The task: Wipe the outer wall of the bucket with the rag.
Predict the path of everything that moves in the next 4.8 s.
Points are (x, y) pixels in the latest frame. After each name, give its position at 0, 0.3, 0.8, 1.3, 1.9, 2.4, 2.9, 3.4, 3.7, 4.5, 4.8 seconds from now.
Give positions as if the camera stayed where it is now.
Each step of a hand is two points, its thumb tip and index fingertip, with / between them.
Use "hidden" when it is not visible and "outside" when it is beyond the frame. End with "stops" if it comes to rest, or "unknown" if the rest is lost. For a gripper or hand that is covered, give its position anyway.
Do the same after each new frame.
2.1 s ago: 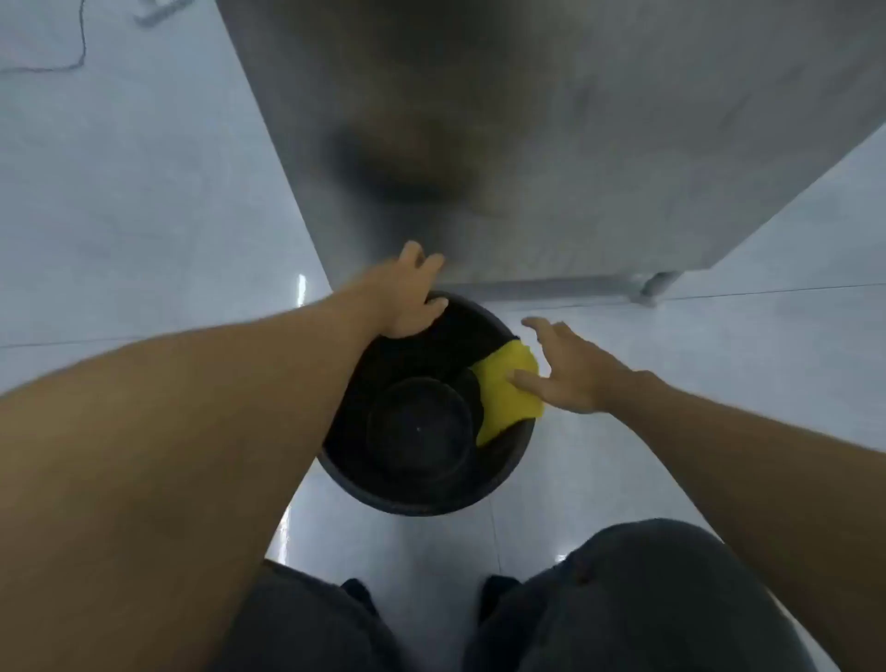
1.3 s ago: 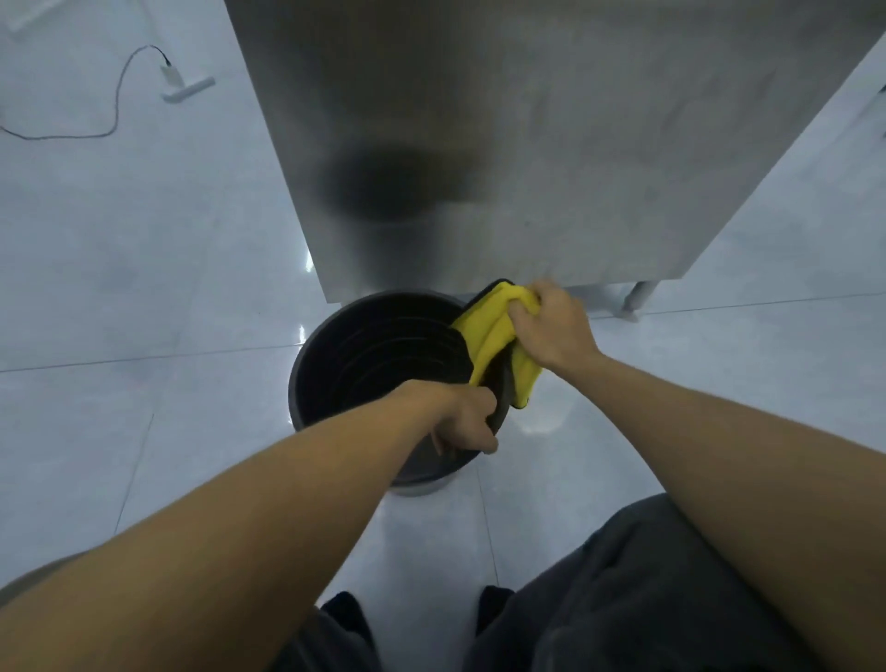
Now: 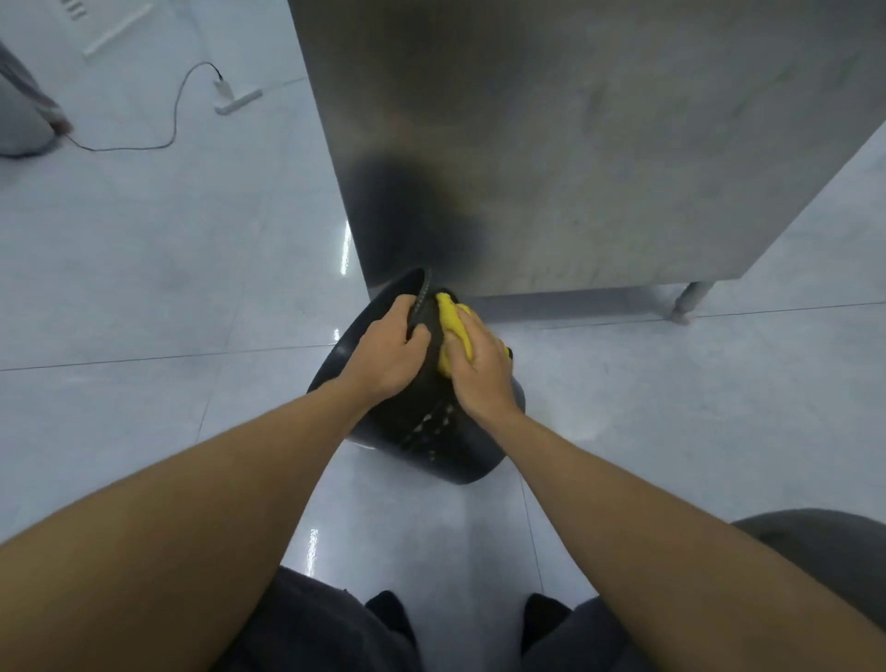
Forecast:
yellow rag: (455, 335) (496, 373) (490, 390) (490, 401) (449, 349) (445, 357) (431, 339) (412, 351) (460, 384) (443, 377) (453, 392)
left hand: (423, 319)/(425, 308) (434, 322)/(436, 303) (427, 326)/(424, 298) (419, 325)/(411, 282) (400, 318)/(393, 295) (410, 324)/(400, 274) (414, 322)/(396, 301) (393, 318)/(377, 282) (393, 329)/(377, 303) (391, 321)/(379, 276) (394, 322)/(379, 294)
right hand: (453, 329)/(453, 303) (502, 341)/(499, 342) (506, 362)/(504, 349) (501, 373)/(509, 360) (453, 344)/(450, 322) (451, 354)/(452, 321) (427, 341)/(428, 312) (416, 357)/(411, 321) (464, 366)/(466, 343) (442, 378)/(438, 348) (456, 394)/(456, 365)

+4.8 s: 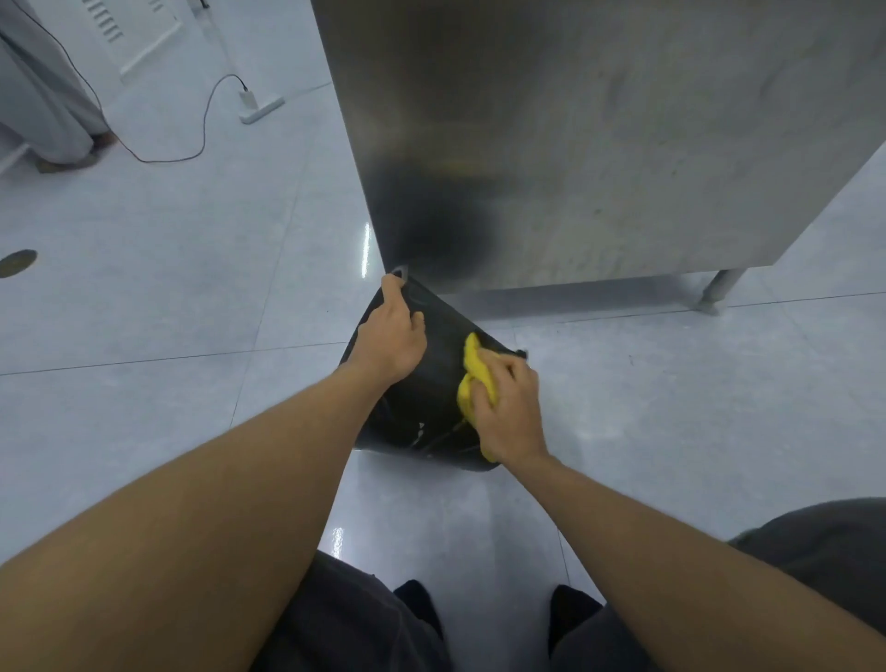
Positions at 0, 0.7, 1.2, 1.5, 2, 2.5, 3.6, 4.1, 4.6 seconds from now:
yellow rag: (476, 381) (501, 388) (444, 346) (491, 376) (484, 376) (429, 354) (422, 357) (489, 376) (482, 375)
left hand: (417, 311)/(402, 285) (416, 324)/(391, 302) (419, 313)/(399, 298) (414, 318)/(395, 290) (408, 321)/(393, 291) (411, 317)/(395, 290) (405, 326)/(376, 279) (428, 323)/(398, 269) (408, 323)/(387, 291)
right hand: (479, 384)/(479, 356) (508, 369)/(510, 346) (449, 353)/(441, 315) (494, 363)/(504, 338) (487, 364)/(497, 338) (427, 363)/(426, 321) (423, 364)/(416, 326) (492, 357)/(503, 332) (482, 360)/(491, 327)

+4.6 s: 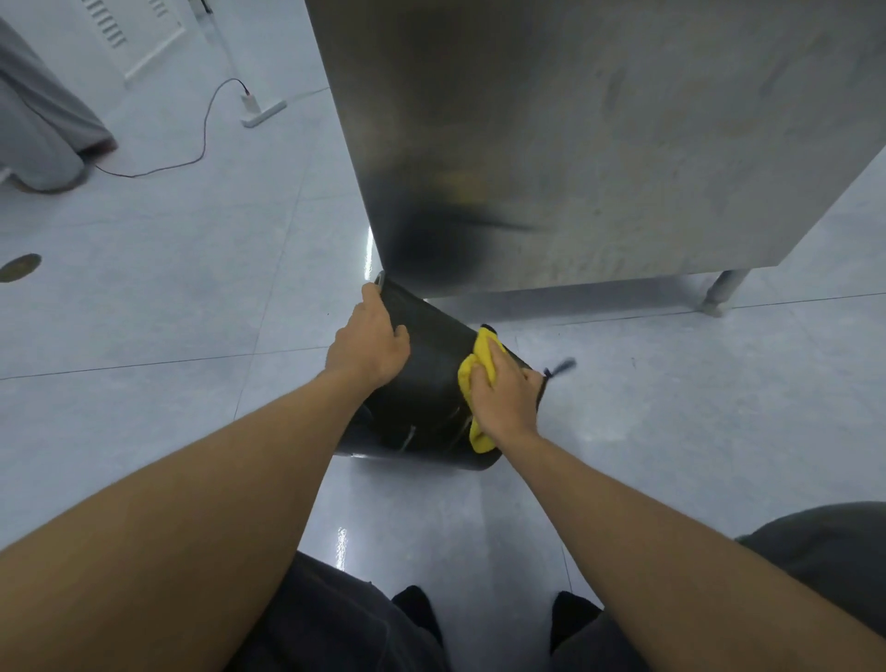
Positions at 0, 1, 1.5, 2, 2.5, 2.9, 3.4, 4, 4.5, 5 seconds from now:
black plastic bucket: (431, 380) (430, 377) (437, 372) (435, 365) (422, 370) (432, 375) (417, 385) (425, 391) (413, 400) (411, 398)
yellow rag: (480, 378) (428, 340) (482, 373) (499, 384) (452, 356) (438, 343) (432, 358) (481, 377) (491, 395) (487, 385)
left hand: (406, 327)/(384, 295) (421, 319)/(400, 269) (412, 318)/(395, 268) (407, 324)/(387, 277) (400, 318)/(381, 273) (417, 313)/(400, 269) (389, 333)/(381, 296) (410, 324)/(388, 274) (389, 337)/(376, 294) (394, 328)/(378, 304)
right hand: (480, 363)/(490, 330) (424, 356)/(424, 311) (480, 363)/(492, 330) (499, 368)/(519, 345) (453, 368)/(457, 330) (436, 358)/(435, 316) (424, 373)/(426, 331) (479, 356)/(488, 339) (487, 371)/(503, 359) (465, 363)/(488, 340)

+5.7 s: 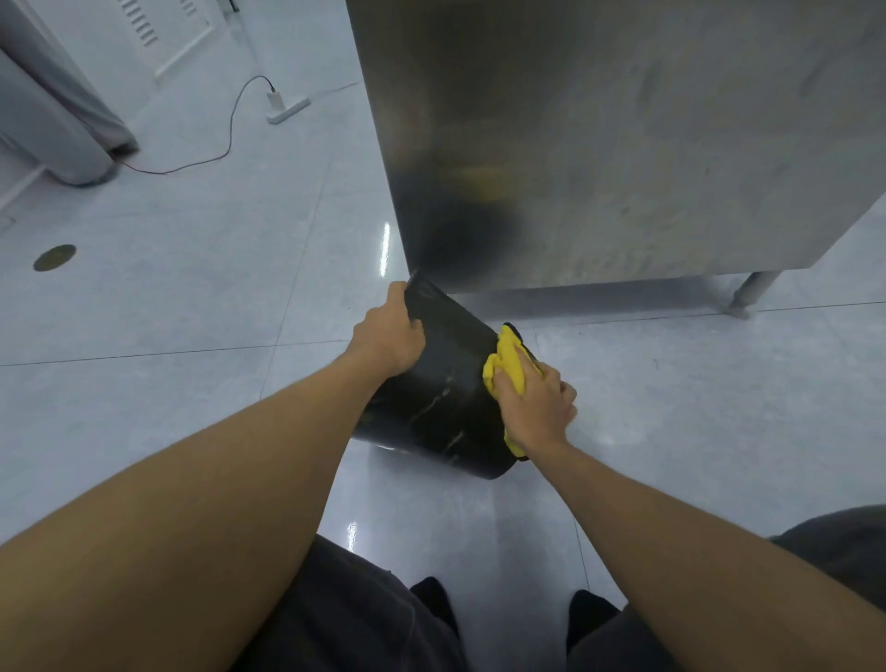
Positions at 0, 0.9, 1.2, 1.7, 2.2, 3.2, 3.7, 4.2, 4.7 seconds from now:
yellow rag: (507, 377) (439, 349) (503, 375) (495, 369) (445, 349) (488, 372) (502, 382) (457, 352) (436, 358)
left hand: (418, 320)/(408, 288) (420, 317)/(401, 269) (417, 326)/(400, 295) (418, 329)/(405, 296) (414, 325)/(396, 287) (410, 324)/(396, 288) (399, 323)/(388, 291) (399, 328)/(382, 297) (417, 320)/(400, 280)
right hand: (503, 368)/(517, 346) (441, 366)/(439, 324) (503, 364)/(509, 336) (496, 365)/(499, 336) (448, 362)/(447, 328) (482, 363)/(489, 336) (499, 369)/(510, 339) (452, 367)/(463, 331) (430, 369)/(438, 323)

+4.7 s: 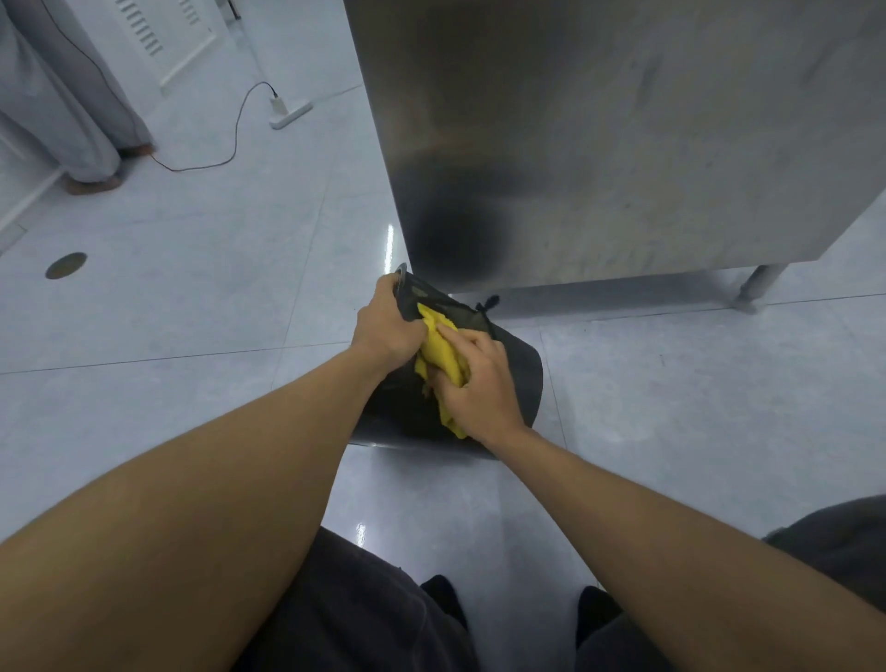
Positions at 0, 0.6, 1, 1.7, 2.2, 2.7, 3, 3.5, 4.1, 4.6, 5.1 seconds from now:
black plastic bucket: (442, 369) (438, 376) (441, 375) (457, 374) (457, 378) (446, 376) (447, 377) (441, 383) (446, 378) (440, 371) (433, 374)
yellow rag: (440, 358) (424, 350) (481, 360) (456, 328) (536, 379) (498, 347) (455, 331) (475, 351) (456, 332) (514, 382) (477, 356)
left hand: (420, 319)/(403, 281) (395, 314)/(398, 289) (401, 317)/(394, 278) (436, 271)/(434, 278) (451, 311)/(439, 295) (422, 329)/(415, 305) (430, 315)/(424, 296) (416, 310)/(405, 299) (416, 316)/(397, 271) (401, 318)/(385, 282) (413, 328)/(383, 286)
right hand: (434, 368)/(441, 322) (413, 370)/(419, 323) (478, 361)/(486, 330) (453, 338)/(446, 305) (542, 362)/(549, 356) (499, 357)/(504, 325) (451, 347)/(457, 307) (468, 347)/(479, 313) (454, 348)/(459, 306) (512, 372)/(526, 343) (476, 369)/(481, 333)

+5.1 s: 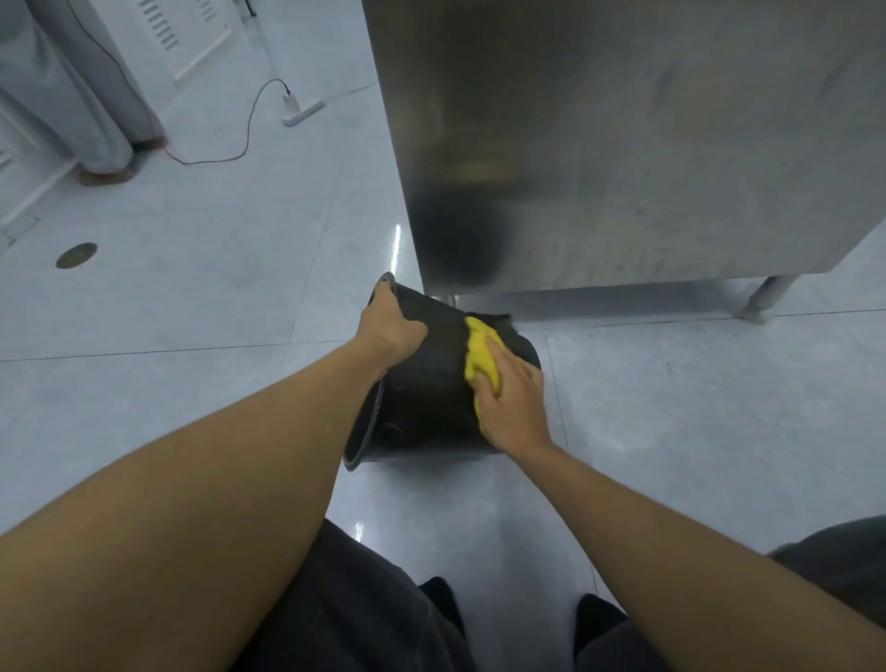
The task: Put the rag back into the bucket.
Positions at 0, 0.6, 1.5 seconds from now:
black plastic bucket: (439, 374) (457, 378) (481, 381)
yellow rag: (483, 358) (480, 292) (565, 347)
left hand: (420, 328)/(391, 285) (487, 358)/(479, 337) (470, 374)/(478, 364)
right hand: (482, 370)/(488, 335) (480, 277)/(484, 270) (545, 366)/(584, 330)

